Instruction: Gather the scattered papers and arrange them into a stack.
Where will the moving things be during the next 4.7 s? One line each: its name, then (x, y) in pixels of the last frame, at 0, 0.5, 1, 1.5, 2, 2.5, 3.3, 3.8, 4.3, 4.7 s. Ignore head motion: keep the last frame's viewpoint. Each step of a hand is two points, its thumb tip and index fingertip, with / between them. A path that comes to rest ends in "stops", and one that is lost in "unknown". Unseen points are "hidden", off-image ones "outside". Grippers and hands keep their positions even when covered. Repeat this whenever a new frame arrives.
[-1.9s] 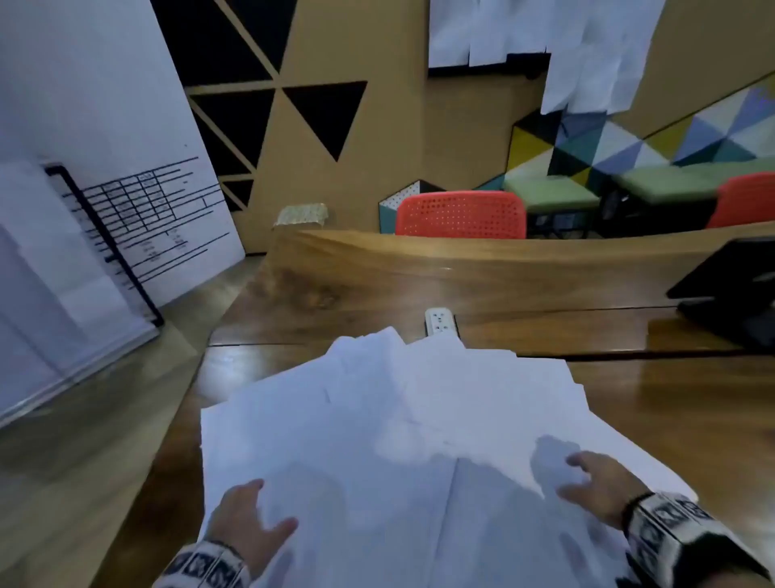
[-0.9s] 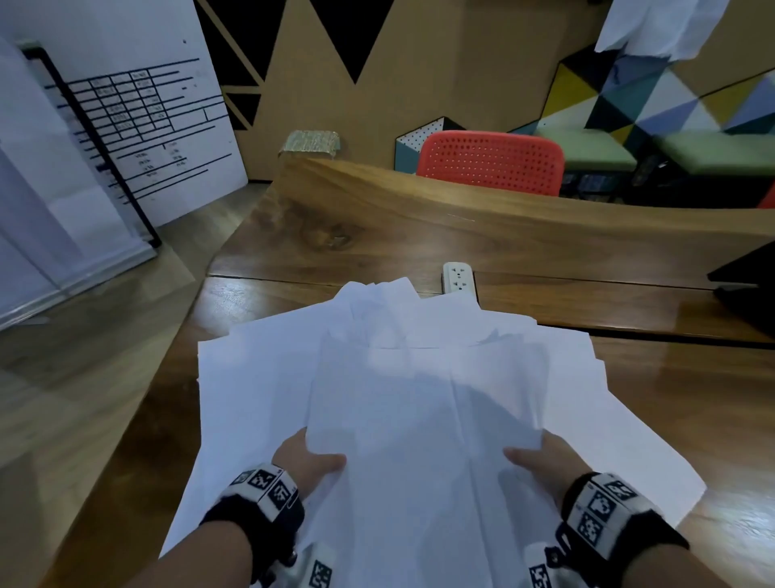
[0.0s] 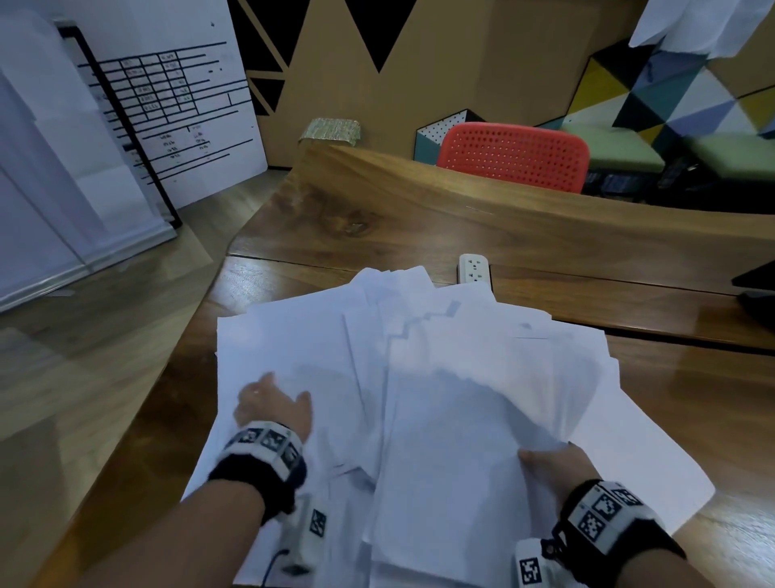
pile of white paper sheets: (442, 430) (438, 428) (436, 422) (435, 404) (440, 430) (442, 429) (438, 395) (443, 389) (428, 371) (445, 420)
left hand: (305, 393)/(272, 379) (290, 396)/(278, 396) (288, 315)/(287, 313) (355, 337)/(336, 313) (303, 386)/(238, 370) (270, 389)/(257, 394) (288, 257)/(263, 227) (280, 223)/(276, 222) (322, 288)/(321, 294) (396, 405)/(383, 403)
right hand: (511, 454)/(522, 447) (509, 456)/(519, 448) (511, 456)/(520, 445) (511, 427)/(521, 437) (505, 461)/(515, 446) (505, 458)/(516, 448) (532, 425)/(535, 416) (528, 439)/(533, 428) (518, 443)/(525, 435) (497, 436)/(506, 430)

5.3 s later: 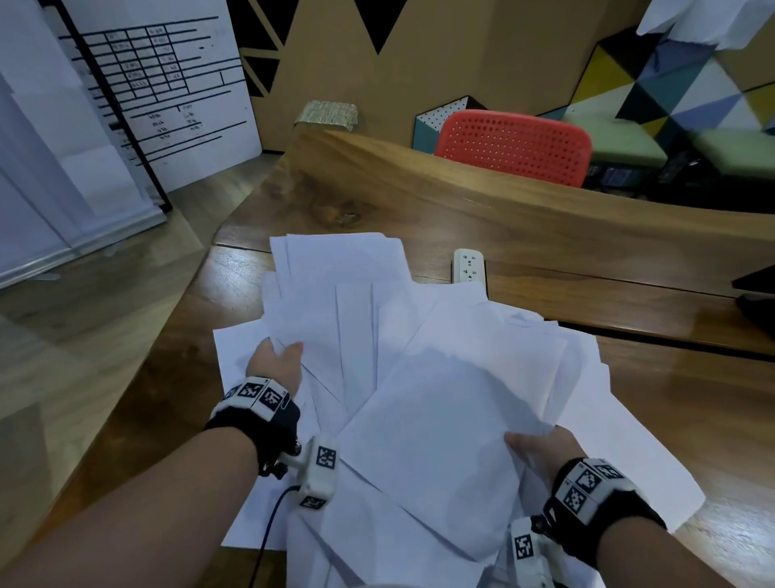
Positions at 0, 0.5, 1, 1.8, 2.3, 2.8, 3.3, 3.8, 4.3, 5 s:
pile of white paper sheets: (430, 418) (423, 404) (428, 393) (436, 421) (443, 420) (444, 427) (451, 418) (448, 412) (412, 418) (428, 427)
left hand: (299, 341)/(287, 340) (240, 191)/(217, 166) (331, 276)/(324, 276) (289, 381)/(269, 389) (196, 150)/(164, 149) (367, 384)/(349, 395) (351, 366)/(338, 366) (332, 373)/(331, 374) (340, 400)/(330, 386) (331, 398)/(327, 384)
right hand: (503, 438)/(517, 433) (506, 440)/(519, 436) (513, 431)/(522, 436) (495, 440)/(507, 432) (491, 446)/(501, 439) (493, 409)/(499, 414) (521, 435)/(524, 432) (545, 409)/(553, 401) (459, 396)/(459, 387) (607, 410)/(611, 398)

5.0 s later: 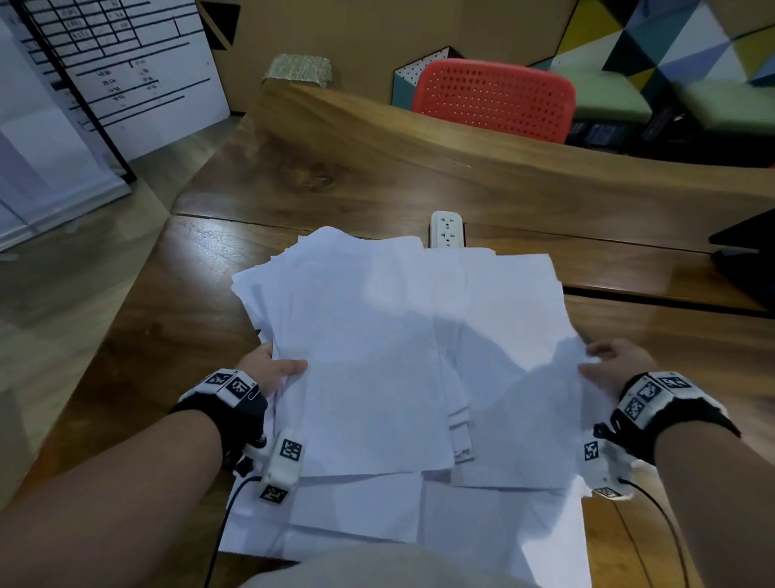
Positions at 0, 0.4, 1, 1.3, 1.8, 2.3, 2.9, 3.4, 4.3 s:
pile of white paper sheets: (406, 394) (408, 395) (406, 382) (394, 387) (389, 391) (398, 389) (383, 396) stops
left hand: (306, 369)/(302, 356) (309, 365)/(308, 356) (312, 368)/(293, 353) (306, 373)/(299, 356) (305, 376)/(300, 368) (302, 333)/(309, 357) (314, 356)/(297, 369) (313, 368)/(296, 365) (313, 367)/(301, 362)
right hand: (582, 369)/(586, 356) (546, 370)/(565, 369) (638, 235)/(648, 253) (661, 215)/(666, 209) (629, 152)/(640, 166) (468, 350)/(476, 339) (445, 360)/(452, 363) (502, 335)/(506, 341) (478, 381)/(486, 382)

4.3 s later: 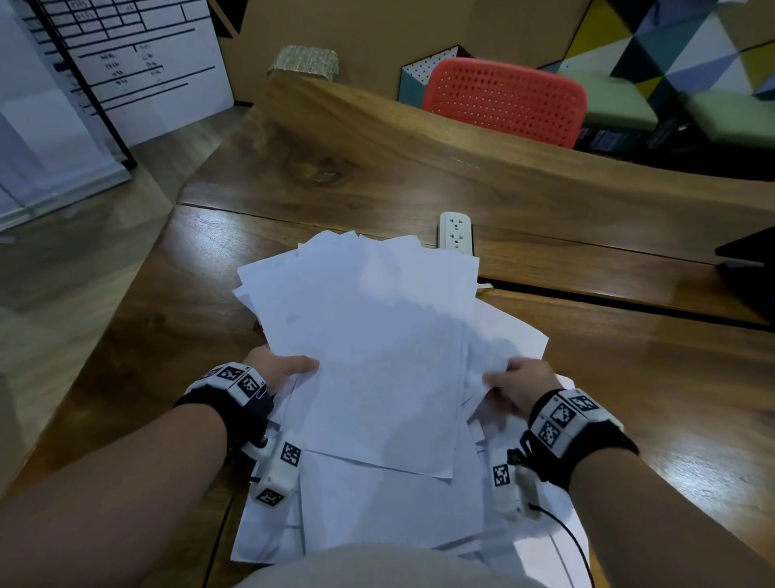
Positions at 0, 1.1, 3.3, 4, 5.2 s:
right hand: (483, 385)/(491, 386) (562, 337)/(598, 332) (562, 272)/(576, 275) (460, 349)/(437, 331) (559, 332)/(571, 353)

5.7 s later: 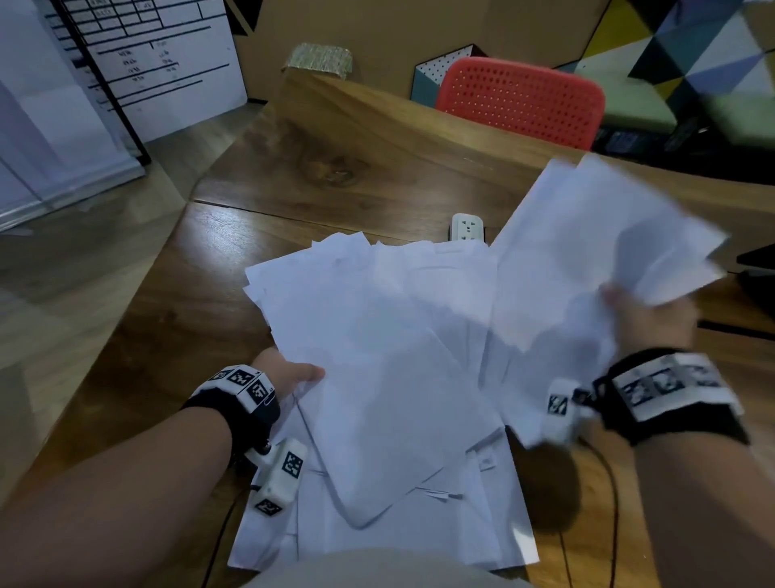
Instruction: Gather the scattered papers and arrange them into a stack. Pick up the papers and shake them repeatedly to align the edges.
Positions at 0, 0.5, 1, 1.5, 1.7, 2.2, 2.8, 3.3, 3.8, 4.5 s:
pile of white paper sheets: (400, 388) (407, 383) (400, 391) (395, 391) (399, 384) (394, 396) (418, 345) (503, 121) (443, 217) (422, 232)
left hand: (322, 371)/(307, 365) (322, 351)/(311, 362) (333, 364)/(316, 356) (336, 335)/(326, 325) (332, 343)/(330, 336) (350, 357)/(319, 358) (383, 366)/(367, 349) (401, 219)/(352, 236) (368, 238)/(331, 232) (367, 258)/(326, 251)
right hand: (606, 280)/(628, 273) (497, 294)/(516, 306) (475, 369)/(507, 352) (470, 367)/(476, 353) (484, 375)/(481, 355) (474, 335)/(476, 351) (465, 358)/(472, 346) (514, 255)/(548, 232) (536, 287)/(592, 328) (526, 285)/(550, 241)

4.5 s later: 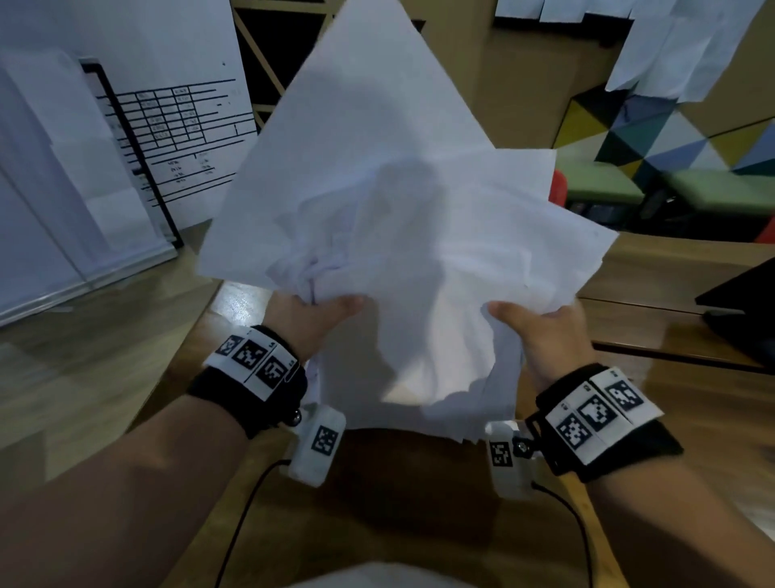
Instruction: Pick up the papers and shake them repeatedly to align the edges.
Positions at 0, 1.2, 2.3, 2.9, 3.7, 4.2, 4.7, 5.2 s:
left hand: (374, 289)/(344, 291) (363, 286)/(339, 278) (355, 283)/(338, 280) (349, 288)/(340, 283) (351, 285)/(340, 281) (363, 279)/(339, 284) (350, 272)/(329, 294) (352, 282)/(334, 291)
right hand: (488, 305)/(504, 276) (555, 306)/(541, 303) (551, 288)/(538, 284) (562, 279)/(551, 275) (558, 295)/(548, 294) (516, 324)/(520, 331) (589, 345)/(576, 328) (569, 332)/(562, 326)

